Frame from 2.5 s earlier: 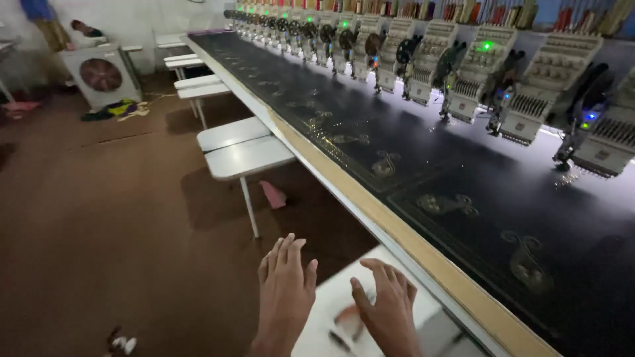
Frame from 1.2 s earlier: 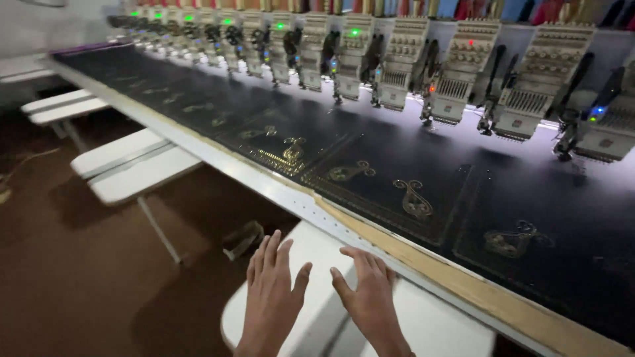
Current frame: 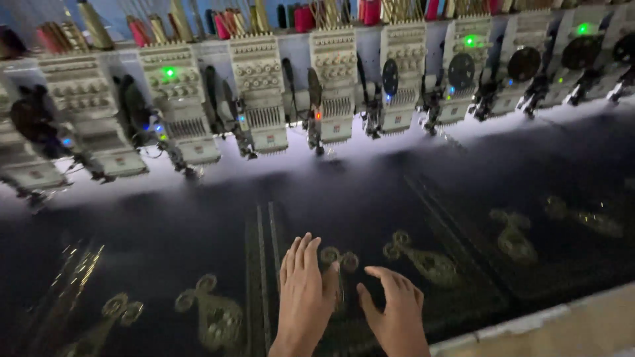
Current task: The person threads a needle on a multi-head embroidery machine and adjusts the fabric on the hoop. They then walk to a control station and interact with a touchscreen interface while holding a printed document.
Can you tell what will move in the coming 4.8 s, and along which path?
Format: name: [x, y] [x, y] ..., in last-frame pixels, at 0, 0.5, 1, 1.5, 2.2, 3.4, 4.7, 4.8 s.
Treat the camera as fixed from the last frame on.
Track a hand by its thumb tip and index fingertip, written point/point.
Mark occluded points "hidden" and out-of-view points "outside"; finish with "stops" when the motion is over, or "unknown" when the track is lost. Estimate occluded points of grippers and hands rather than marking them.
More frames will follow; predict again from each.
left hand: [337, 264]/[319, 239] [322, 147]/[314, 138] [319, 137]/[317, 134] [326, 127]/[329, 131] [330, 138]/[333, 137] [324, 135]/[326, 133] [326, 134]/[327, 134] [326, 139]/[326, 142]
right hand: [359, 285]/[363, 270] [338, 165]/[340, 159] [329, 135]/[330, 135] [328, 145]/[332, 142] [332, 144]/[332, 141] [326, 123]/[327, 121] stops

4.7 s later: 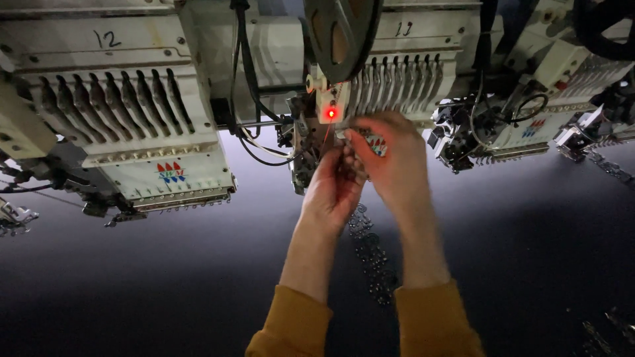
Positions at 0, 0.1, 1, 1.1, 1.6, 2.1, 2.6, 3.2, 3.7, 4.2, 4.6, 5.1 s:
thin embroidery thread: [343, 141] [349, 150] [340, 174] [340, 175] [338, 175] [331, 196] [333, 197] [336, 190] stops
left hand: [341, 149]/[344, 148] [339, 161]/[339, 172] [331, 181]/[335, 190] [335, 181]/[338, 190] [335, 179]/[335, 188] [330, 199]/[334, 208] [326, 198]/[323, 197] [327, 200]/[331, 182] stops
right hand: [348, 131]/[355, 125] [363, 136]/[359, 125] [350, 165]/[349, 159] [351, 163]/[350, 158] [346, 167]/[345, 166] [348, 201]/[338, 192] [337, 200]/[337, 194] [342, 190]/[343, 189] stops

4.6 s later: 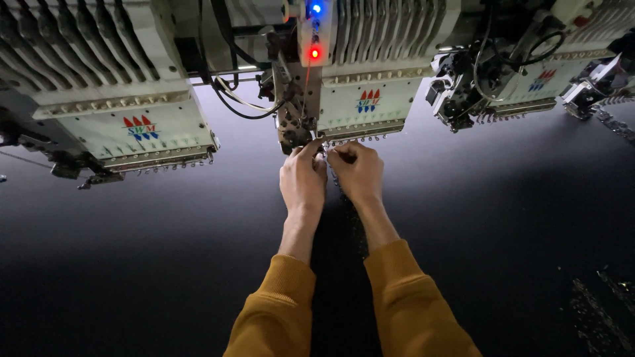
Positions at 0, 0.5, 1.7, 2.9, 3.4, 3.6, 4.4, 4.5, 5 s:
left hand: [319, 158]/[323, 139] [320, 157]/[324, 140] [320, 161]/[322, 146] [326, 149]/[325, 143] [314, 167]/[311, 164] [279, 182]/[277, 181] [305, 192]/[306, 192] [307, 195]/[308, 194] [315, 193]/[319, 192]
right hand: [330, 152]/[332, 149] [331, 148]/[333, 146] [332, 147]/[336, 146] [335, 145]/[335, 142] [345, 149]/[337, 145] [340, 160]/[332, 148] [338, 160]/[327, 151] stops

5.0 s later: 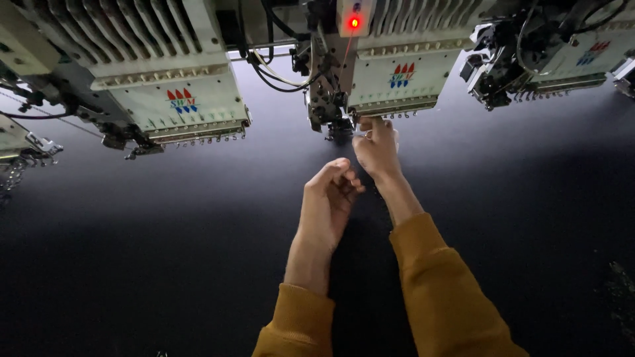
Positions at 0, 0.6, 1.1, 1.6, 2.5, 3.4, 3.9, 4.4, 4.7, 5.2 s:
left hand: [344, 165]/[347, 164] [372, 201]/[375, 201] [365, 180]/[366, 178] [361, 195]/[359, 187] unknown
right hand: [359, 137]/[359, 124] [364, 124]/[368, 153] [370, 106]/[366, 111] [373, 165]/[383, 143] unknown

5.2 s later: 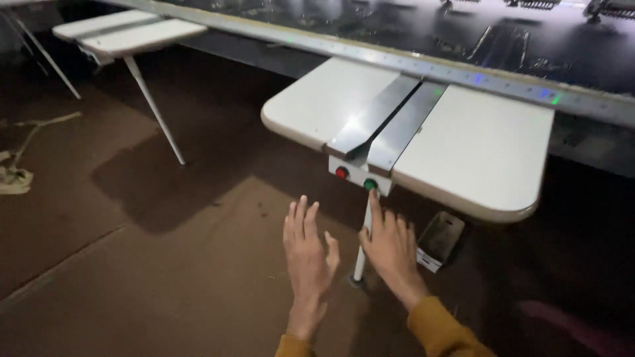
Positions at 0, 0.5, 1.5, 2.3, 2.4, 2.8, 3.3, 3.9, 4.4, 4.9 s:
left hand: [323, 234]/[316, 205] [328, 219]/[322, 189] [304, 44]/outside outside outside outside [629, 98]/[621, 100] [577, 90]/[574, 95] [567, 119]/[567, 124] [548, 94]/[543, 99]
right hand: [365, 229]/[373, 189] [379, 224]/[372, 188] [526, 87]/outside outside outside outside outside outside [596, 117]/[584, 111] [598, 106]/[583, 103]

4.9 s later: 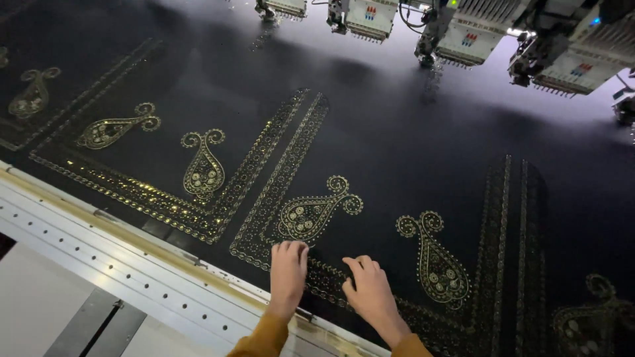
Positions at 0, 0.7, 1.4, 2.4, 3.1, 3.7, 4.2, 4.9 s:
left hand: [307, 249]/[306, 248] [305, 234]/[305, 235] [301, 247]/[306, 233] [304, 250]/[306, 236] [295, 248]/[306, 244] [301, 222]/[307, 225] [309, 214]/[311, 220] [297, 213]/[293, 221]
right hand: [348, 278]/[344, 259] [339, 270]/[337, 250] [337, 267]/[335, 250] [326, 262]/[323, 243] [324, 269]/[321, 249] [322, 265]/[319, 246] [325, 241]/[322, 208] [328, 246]/[318, 217]

